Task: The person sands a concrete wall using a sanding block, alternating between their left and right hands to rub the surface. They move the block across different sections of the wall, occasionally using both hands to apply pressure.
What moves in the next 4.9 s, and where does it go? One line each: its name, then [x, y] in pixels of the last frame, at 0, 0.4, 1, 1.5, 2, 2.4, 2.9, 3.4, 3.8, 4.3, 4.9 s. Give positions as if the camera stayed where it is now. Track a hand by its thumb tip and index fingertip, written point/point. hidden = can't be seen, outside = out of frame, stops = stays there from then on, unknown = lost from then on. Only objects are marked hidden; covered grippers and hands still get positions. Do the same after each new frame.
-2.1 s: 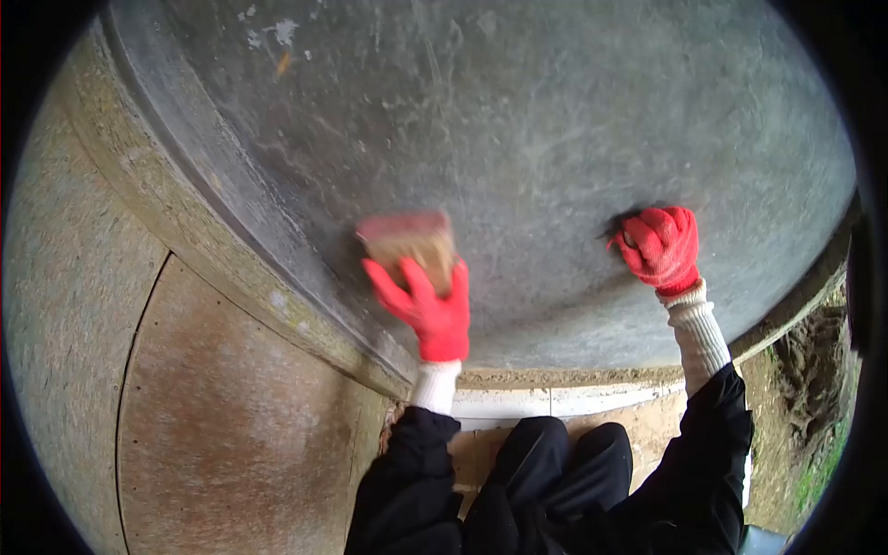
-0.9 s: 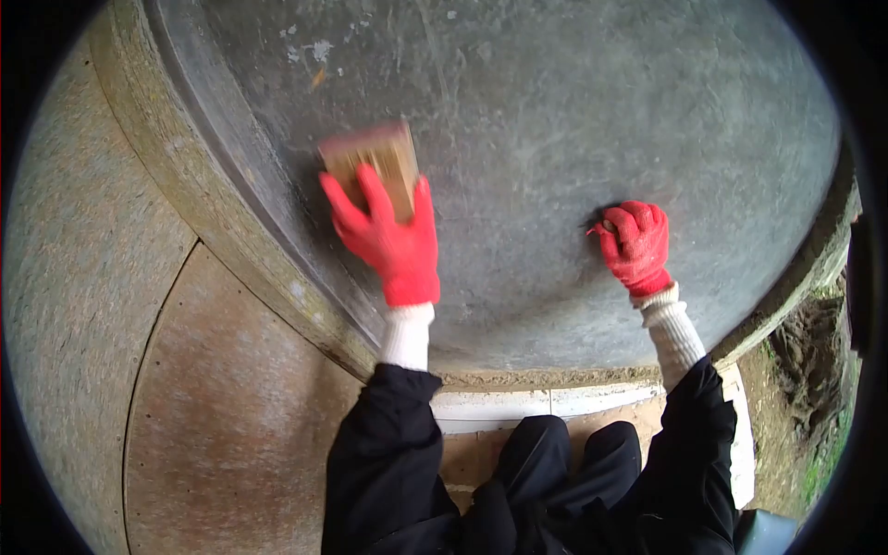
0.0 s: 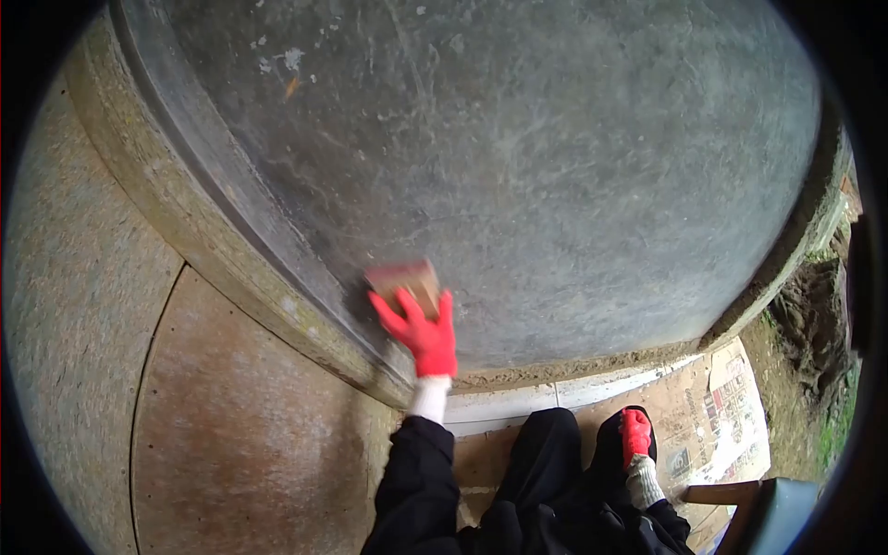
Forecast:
wooden sanding block: [407, 291] [449, 313] [448, 275] [481, 206] [725, 105] [647, 212] [688, 236] [703, 244] [747, 267] [803, 156] [803, 164]
left hand: [445, 290]/[398, 282] [484, 318]/[444, 306] [493, 283]/[452, 277] [499, 215]/[439, 183] [434, 246]/[409, 207] [597, 209]/[597, 173] [557, 190]/[559, 159] [555, 184]/[584, 152] [563, 183]/[596, 154] unknown
right hand: [627, 405]/[622, 409] [587, 411]/[580, 415] [536, 420]/[536, 412] [493, 304]/[522, 260] [695, 129]/[748, 117] [643, 251]/[678, 215] [678, 260]/[717, 236] [687, 267]/[720, 250] [725, 264]/[753, 276] [787, 171]/[815, 170] [787, 177]/[814, 172]

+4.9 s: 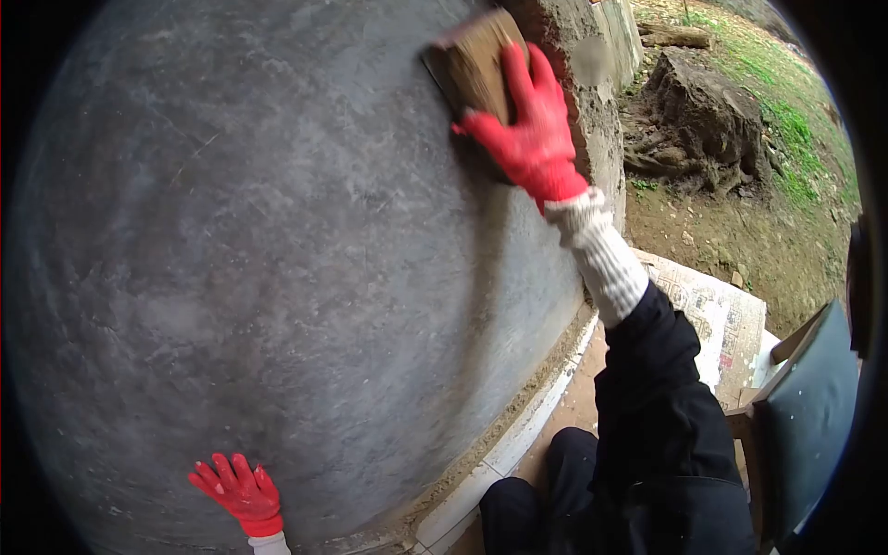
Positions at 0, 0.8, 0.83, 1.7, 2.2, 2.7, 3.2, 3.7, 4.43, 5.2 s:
wooden sanding block: [480, 72] [541, 230] [543, 244] [464, 82] [534, 253] [541, 257] [520, 182] [455, 118] [472, 238] [497, 339]
right hand: [470, 127]/[510, 57] [519, 249]/[553, 193] [522, 264]/[555, 208] [469, 137]/[492, 60] [515, 280]/[549, 228] [520, 280]/[554, 230] [498, 223]/[535, 162] [437, 163]/[478, 83] [461, 276]/[486, 223] [484, 362]/[503, 332]

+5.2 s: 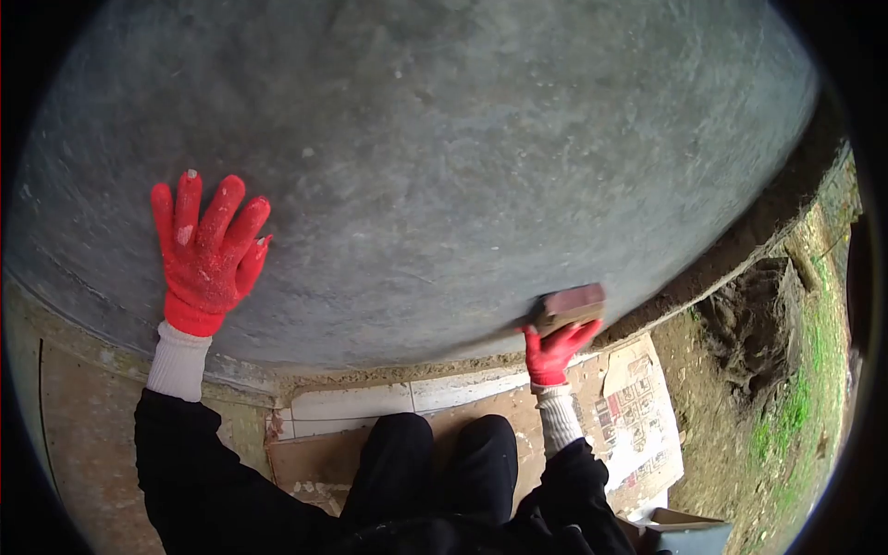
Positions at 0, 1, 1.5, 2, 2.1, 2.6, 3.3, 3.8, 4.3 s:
wooden sanding block: [569, 311] [650, 162] [581, 195] [501, 299] [532, 201] [460, 309] [444, 284] [404, 328] [341, 324]
left hand: [254, 229]/[257, 196] [260, 229]/[268, 197] [264, 232]/[269, 200] [267, 231]/[273, 196] [267, 231]/[274, 195] [248, 309]/[238, 278] [244, 421]/[229, 395] [254, 436]/[238, 410] [271, 444]/[256, 418]
right hand: [531, 316]/[588, 312] [579, 196]/[685, 171] [501, 252]/[597, 211] [455, 318]/[502, 304] [452, 254]/[542, 213] [426, 325]/[457, 310] [404, 311]/[434, 295] [381, 340]/[392, 325] [339, 337]/[329, 328]

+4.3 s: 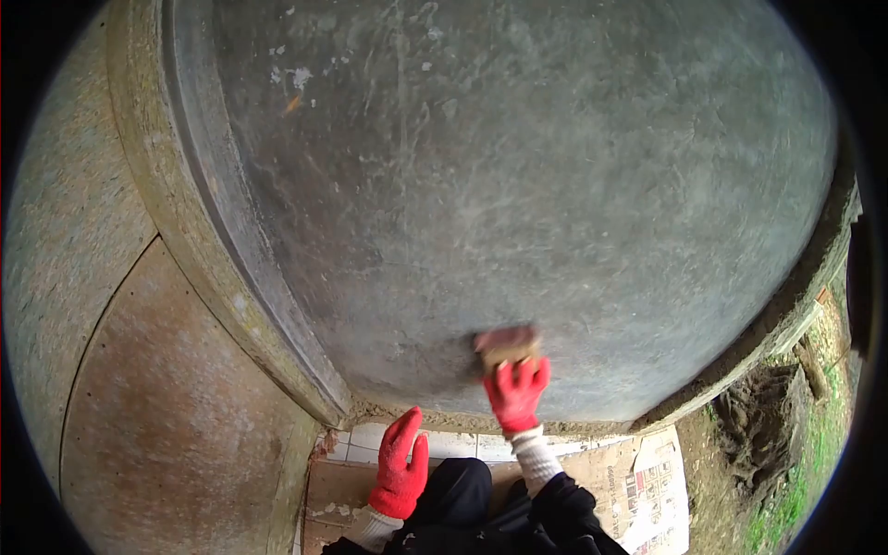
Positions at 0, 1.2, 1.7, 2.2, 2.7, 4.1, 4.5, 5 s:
wooden sanding block: [508, 351] [527, 324] [495, 233] [460, 207] [439, 206] [390, 301] [345, 237] [314, 254]
left hand: [422, 436]/[418, 410] [543, 337]/[521, 316] [524, 263]/[508, 231] [506, 242]/[482, 207] [483, 234]/[446, 199] [418, 320]/[380, 304] [384, 266]/[345, 247] [356, 274]/[310, 255]
right hand: [493, 364]/[508, 349] [646, 135]/[647, 88] [615, 157]/[610, 113] [616, 155]/[611, 110] [614, 153]/[609, 109] [632, 155]/[622, 113] stops

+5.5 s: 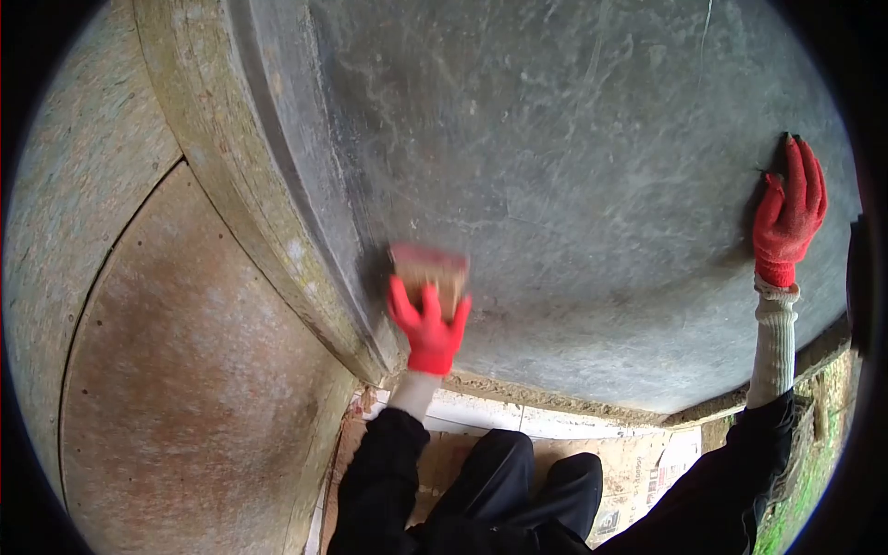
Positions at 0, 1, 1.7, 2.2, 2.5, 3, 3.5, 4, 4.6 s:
wooden sanding block: [427, 280] [447, 249] [474, 324] [465, 241] [475, 271] [499, 339] [538, 319] [613, 259] [750, 359]
left hand: [465, 296]/[426, 276] [485, 272]/[448, 250] [501, 328]/[476, 314] [507, 266]/[467, 243] [512, 293]/[474, 271] [523, 345]/[497, 331] [550, 330]/[544, 318] [627, 304]/[609, 249] [506, 315]/[494, 269]
right hand: [785, 173]/[790, 130] [784, 172]/[789, 132] [788, 188]/[795, 148] [786, 185]/[794, 148] [783, 183]/[794, 149] [783, 184]/[795, 150] [781, 183]/[794, 149] [594, 330]/[641, 297] [748, 336]/[765, 360]

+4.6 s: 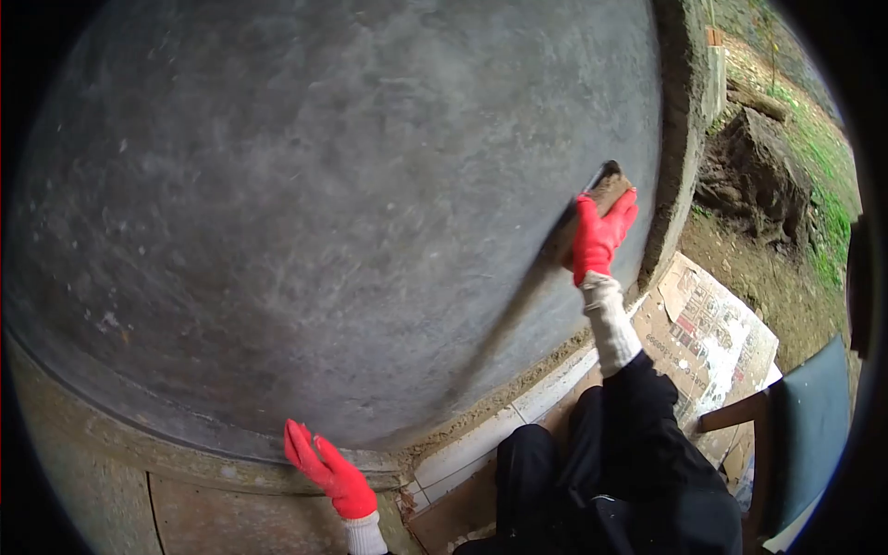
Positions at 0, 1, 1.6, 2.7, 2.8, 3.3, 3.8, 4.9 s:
wooden sanding block: [599, 208] [617, 214] [640, 211] [641, 159] [637, 233] [636, 172] [620, 148] [625, 70]
left hand: [317, 430]/[291, 411] [423, 289]/[420, 247] [426, 278]/[433, 241] [419, 282]/[417, 249] [418, 284]/[413, 256] [472, 262]/[467, 241] [474, 259]/[470, 236] [462, 288]/[452, 274]
right hand: [570, 198]/[621, 185] [592, 227]/[620, 211] [632, 194]/[661, 195] [624, 163]/[661, 148] [635, 217]/[655, 219] [621, 181]/[657, 165] [602, 173]/[645, 148] [605, 98]/[644, 69]

